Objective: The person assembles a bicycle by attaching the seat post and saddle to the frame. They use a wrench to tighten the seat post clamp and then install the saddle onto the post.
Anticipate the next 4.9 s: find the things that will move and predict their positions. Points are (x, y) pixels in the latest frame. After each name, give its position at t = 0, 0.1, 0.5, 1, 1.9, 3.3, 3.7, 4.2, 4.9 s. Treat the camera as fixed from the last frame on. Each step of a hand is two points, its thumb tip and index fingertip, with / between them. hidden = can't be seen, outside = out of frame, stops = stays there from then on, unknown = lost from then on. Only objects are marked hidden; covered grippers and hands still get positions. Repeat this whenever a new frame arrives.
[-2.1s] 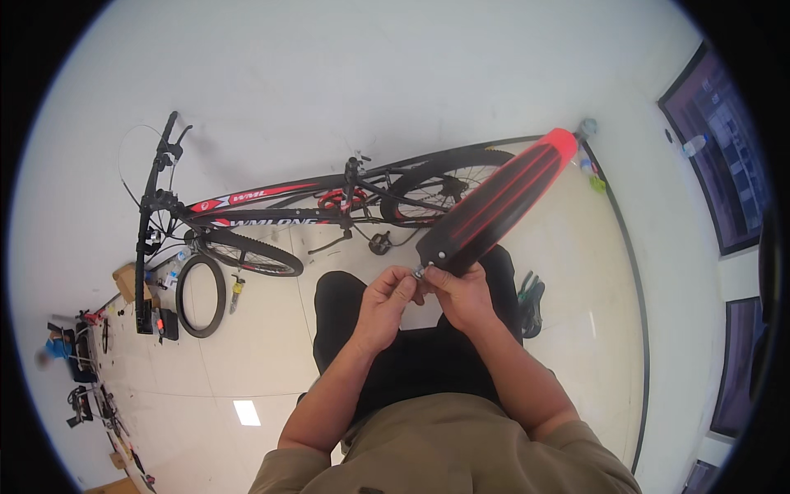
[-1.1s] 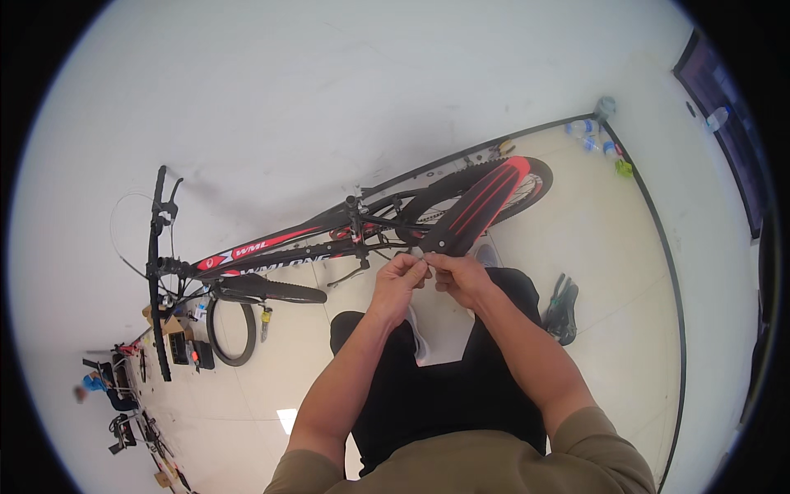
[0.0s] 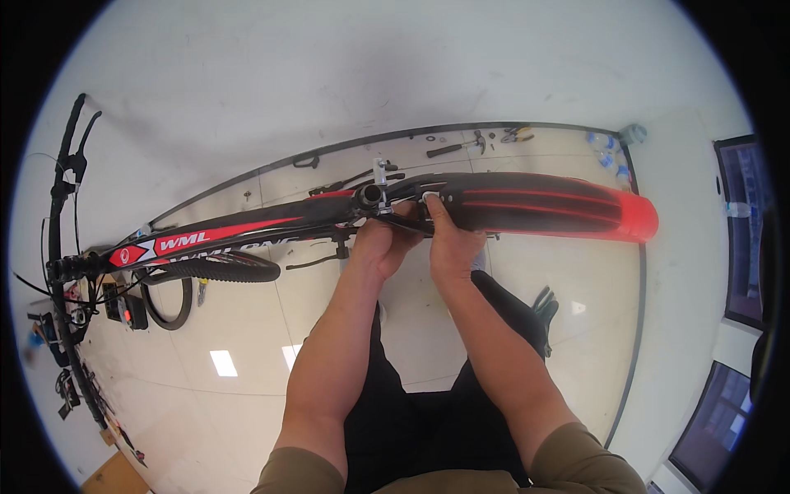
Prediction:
black and red rear fender: (543, 206) (545, 210) (543, 206) (536, 198) (541, 197) (512, 193) stops
left hand: (408, 201)/(414, 200) (410, 201)/(417, 198) (410, 202)/(417, 200) (412, 203)/(418, 202) (410, 197)/(416, 205) (404, 201)/(414, 202) (404, 201)/(413, 200) (392, 257)/(404, 256) (375, 262)/(391, 259)
right hand: (430, 198)/(446, 189) (430, 200)/(447, 190) (430, 202)/(442, 198) (437, 198)/(443, 195) (431, 199)/(435, 201) (446, 212)/(438, 200) (437, 216)/(430, 197) (429, 232)/(425, 208) (395, 267)/(386, 250)

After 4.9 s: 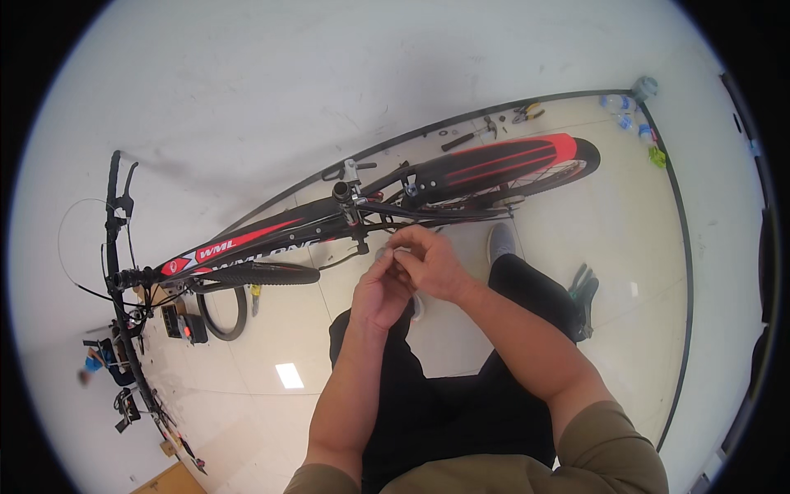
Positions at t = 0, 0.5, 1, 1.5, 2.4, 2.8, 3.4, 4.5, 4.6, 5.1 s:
left hand: (382, 251)/(398, 247) (379, 245)/(393, 247) (389, 199)/(400, 198) (397, 197)/(406, 198) (394, 196)/(404, 199) (397, 194)/(405, 192) (387, 195)/(389, 189) (369, 195)/(383, 191) (379, 195)/(394, 193) (372, 195)/(385, 190)
right hand: (399, 253)/(389, 239) (401, 248)/(396, 236) (413, 220)/(417, 191) stops

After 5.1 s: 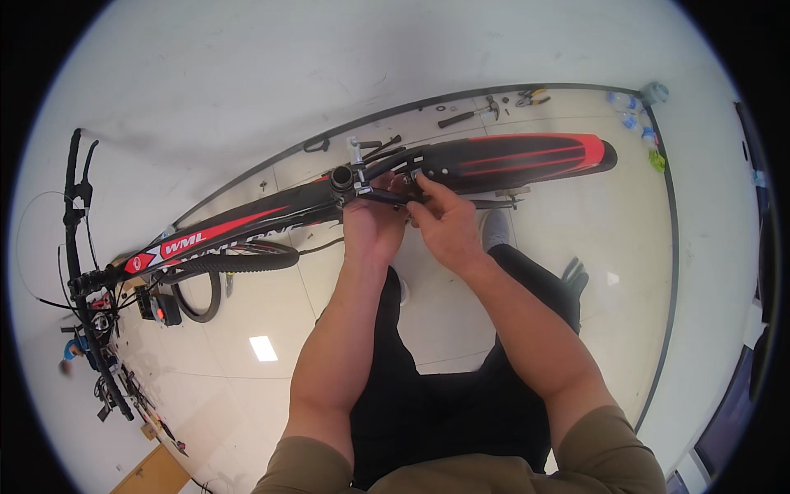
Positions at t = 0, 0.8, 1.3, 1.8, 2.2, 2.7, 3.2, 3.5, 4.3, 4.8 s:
black and red rear fender: (511, 158) (513, 158) (513, 158) (512, 158) (518, 160) (534, 176) (533, 173) (529, 168) (524, 169) (522, 167)
left hand: (368, 176)/(384, 171) (377, 175)/(391, 169) (395, 174)/(411, 181) (399, 176)/(409, 177) (398, 175)/(408, 177) (401, 173)/(409, 179) (407, 172)/(413, 176) stops
right hand: (411, 206)/(416, 178) (414, 206)/(419, 177) (412, 206)/(417, 176) (461, 181)/(467, 180) (450, 184)/(463, 175) (451, 193)/(460, 180) (450, 191)/(459, 183) (448, 194)/(458, 185) (449, 198)/(462, 186) (440, 220)/(448, 198)

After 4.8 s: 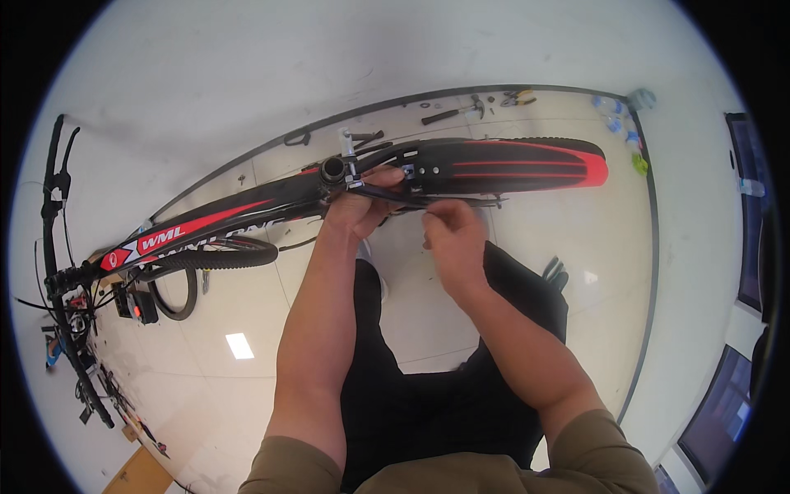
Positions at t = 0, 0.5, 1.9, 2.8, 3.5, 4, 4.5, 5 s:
left hand: (396, 170)/(397, 172) (399, 171)/(399, 170) (394, 166)/(404, 164) (362, 163)/(386, 157) (374, 164)/(388, 158) (399, 166)/(409, 167) (401, 167)/(409, 167) (399, 169)/(401, 167)
right hand: (424, 216)/(432, 195) (400, 210)/(412, 172) stops

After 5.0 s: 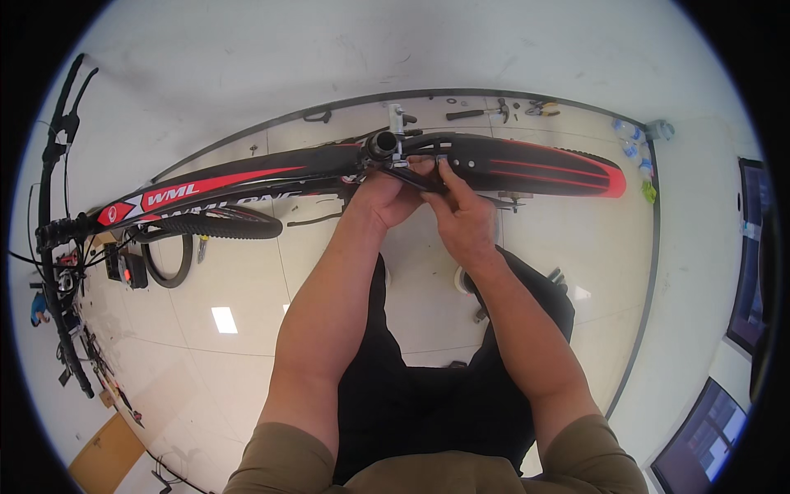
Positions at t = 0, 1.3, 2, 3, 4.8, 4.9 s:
left hand: (427, 158)/(429, 156) (416, 158)/(426, 161) (389, 156)/(404, 159) (376, 155)/(395, 156) (389, 157)/(395, 155) (388, 159)/(392, 155)
right hand: (428, 196)/(442, 161) (424, 193)/(440, 156) (399, 199)/(414, 161) (395, 195)/(411, 160) (400, 193)/(417, 161) (402, 192)/(418, 161)

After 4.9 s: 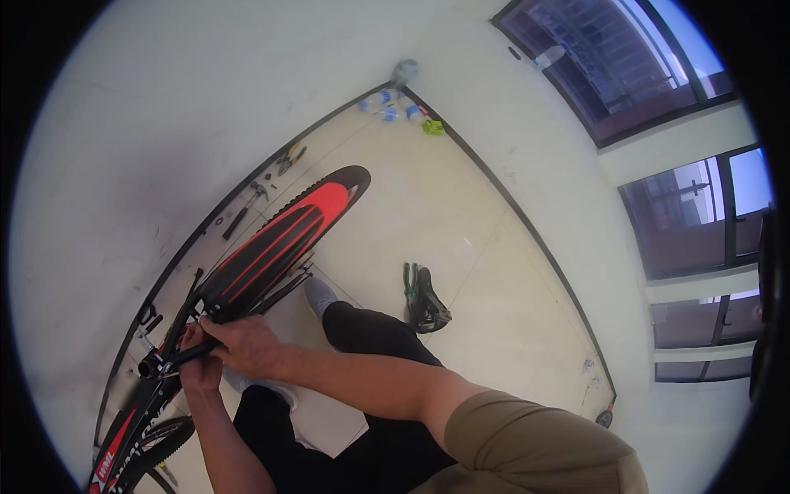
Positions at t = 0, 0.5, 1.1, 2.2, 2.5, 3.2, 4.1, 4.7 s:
left hand: (195, 327)/(195, 321) (195, 330)/(197, 319) (243, 408)/(240, 394) unknown
right hand: (215, 350)/(205, 319) (213, 352)/(200, 317) (282, 386)/(275, 369) (294, 398)/(285, 382) (296, 403)/(287, 390) (299, 395)/(290, 382) (307, 386)/(297, 371) (306, 389)/(295, 375)

